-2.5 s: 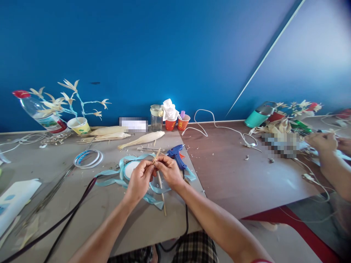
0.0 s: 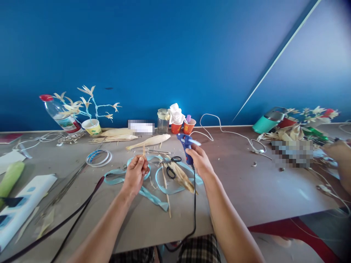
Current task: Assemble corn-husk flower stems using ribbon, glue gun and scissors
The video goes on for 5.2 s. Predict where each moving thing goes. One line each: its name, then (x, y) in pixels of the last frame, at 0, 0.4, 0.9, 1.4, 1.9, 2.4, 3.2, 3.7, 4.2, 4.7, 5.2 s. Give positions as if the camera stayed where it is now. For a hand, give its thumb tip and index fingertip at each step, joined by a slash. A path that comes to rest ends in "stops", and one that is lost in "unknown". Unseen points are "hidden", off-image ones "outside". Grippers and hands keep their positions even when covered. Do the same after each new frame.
blue hot glue gun: (186, 144) (175, 151) (169, 156) (169, 156) (169, 156) (169, 157) (171, 157) stops
right hand: (187, 150)/(185, 150) (183, 159)/(170, 161) (174, 162)/(164, 164) (172, 162)/(166, 166) (171, 163)/(169, 170) (171, 164)/(170, 172) (171, 164)/(168, 170) (170, 165)/(169, 172) (170, 165)/(170, 173) stops

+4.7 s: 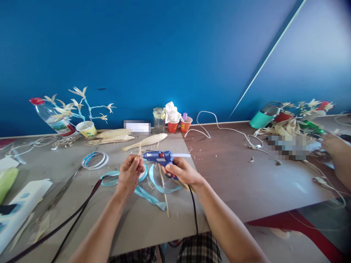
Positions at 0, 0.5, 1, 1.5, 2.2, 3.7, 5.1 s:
blue hot glue gun: (161, 158) (162, 158) (167, 155) (175, 145) (180, 145) (182, 146) (181, 151)
thin stem with corn-husk bud: (140, 151) (139, 151) (139, 151) (139, 151) (137, 152) (145, 156) (150, 157)
left hand: (140, 157)/(139, 162) (140, 157)/(139, 162) (140, 157)/(140, 161) (142, 157)/(142, 161) (140, 157)/(142, 162) (146, 161)/(144, 163) (151, 164)/(147, 164)
right hand: (165, 166)/(166, 173) (165, 167)/(168, 173) (169, 163)/(166, 161) (173, 153)/(175, 149) (178, 151)/(182, 149) (180, 152)/(185, 149) (167, 156)/(165, 152)

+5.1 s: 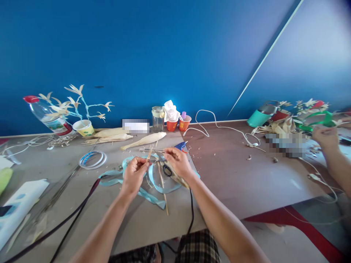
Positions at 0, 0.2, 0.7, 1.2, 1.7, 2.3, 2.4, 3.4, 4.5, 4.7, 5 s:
thin stem with corn-husk bud: (149, 156) (155, 157) (161, 157) (160, 156) (160, 156) (160, 156) (160, 156) (159, 155) (158, 155) stops
left hand: (150, 163)/(146, 163) (154, 166)/(150, 166) (156, 165)/(156, 167) (156, 165)/(156, 168) (157, 166)/(157, 167) (158, 166)/(156, 167) (158, 165)/(156, 168) (158, 165)/(156, 167) (157, 165)/(155, 167) (156, 165)/(155, 162) (154, 163)/(154, 162)
right hand: (166, 155)/(164, 151) (156, 163)/(155, 159) (158, 162)/(157, 161) (157, 163)/(158, 163) (157, 162)/(157, 164) (157, 162)/(159, 163) (156, 162)/(159, 163) (157, 162)/(156, 161) (157, 161)/(156, 161) (157, 160)/(157, 163) (160, 157)/(160, 166)

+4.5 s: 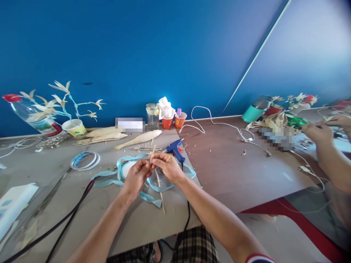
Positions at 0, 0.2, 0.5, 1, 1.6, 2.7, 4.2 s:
thin stem with corn-husk bud: (152, 154) (152, 158) (151, 157) (156, 159) (156, 162) (155, 167) (126, 148)
left hand: (152, 164)/(150, 166) (151, 164)/(150, 161) (149, 163)/(149, 161) (154, 166)/(153, 167) (154, 169)/(152, 169) (152, 171)/(152, 172) (132, 158)/(130, 156)
right hand: (152, 160)/(151, 160) (152, 159)/(151, 162) (154, 156)/(155, 164) (157, 157)/(159, 162) (162, 158)/(164, 159) (158, 163)/(161, 166) (162, 155)/(159, 152)

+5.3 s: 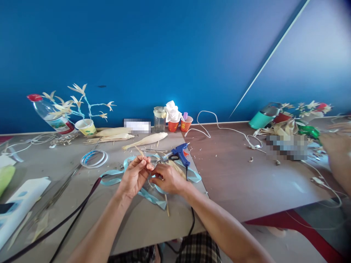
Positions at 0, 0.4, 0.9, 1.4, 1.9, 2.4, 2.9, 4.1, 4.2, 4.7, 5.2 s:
thin stem with corn-husk bud: (140, 153) (130, 148) (112, 147) (128, 146) (135, 149) (133, 149) (133, 146) (135, 143) (136, 142) hidden hidden
wide split corn husk: (178, 169) (178, 169) (178, 169) (178, 169) (180, 174) (191, 171) (183, 157) (150, 171) (150, 170) (151, 169) (148, 163)
long wooden stick: (166, 198) (166, 198) (166, 198) (166, 198) (166, 198) (157, 208) stops
left hand: (146, 161)/(145, 161) (139, 158)/(137, 157) (118, 151)/(117, 152) (130, 154)/(131, 154) (136, 156)/(135, 154) (133, 155)/(130, 151) (133, 154)/(131, 151) (132, 157)/(133, 150) (130, 154)/(130, 150) (130, 154)/(131, 148) (128, 152)/(128, 154)
right hand: (151, 180)/(151, 180) (159, 171)/(153, 173) (168, 153)/(167, 157) (173, 174)/(175, 171) (177, 173)/(173, 162) (181, 168)/(177, 163) (187, 156)/(181, 149) (159, 176)/(151, 169) (159, 176)/(152, 169) (158, 175)/(152, 166) (160, 167)/(155, 159)

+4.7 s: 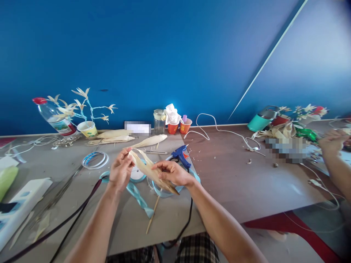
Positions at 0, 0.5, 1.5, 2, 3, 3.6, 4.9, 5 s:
black-handled scissors: (169, 166) (169, 166) (169, 166) (169, 166) (169, 166) (165, 173) (161, 148) (161, 149)
wide split corn husk: (150, 170) (148, 164) (144, 158) (141, 163) (136, 156) (137, 168) (146, 167) (146, 168)
left hand: (130, 155)/(131, 149) (128, 153)/(128, 155) (140, 158)/(140, 155) (129, 155)/(133, 154) (136, 157)/(136, 156) (137, 158)/(137, 155) (144, 160)/(145, 155) (145, 162)/(146, 156)
right hand: (157, 176)/(151, 167) (159, 168)/(155, 161) (158, 169)/(152, 163) (157, 169)/(150, 166) (163, 162)/(159, 158) (166, 175)/(168, 167) (171, 159)/(171, 154) (173, 158)/(172, 154)

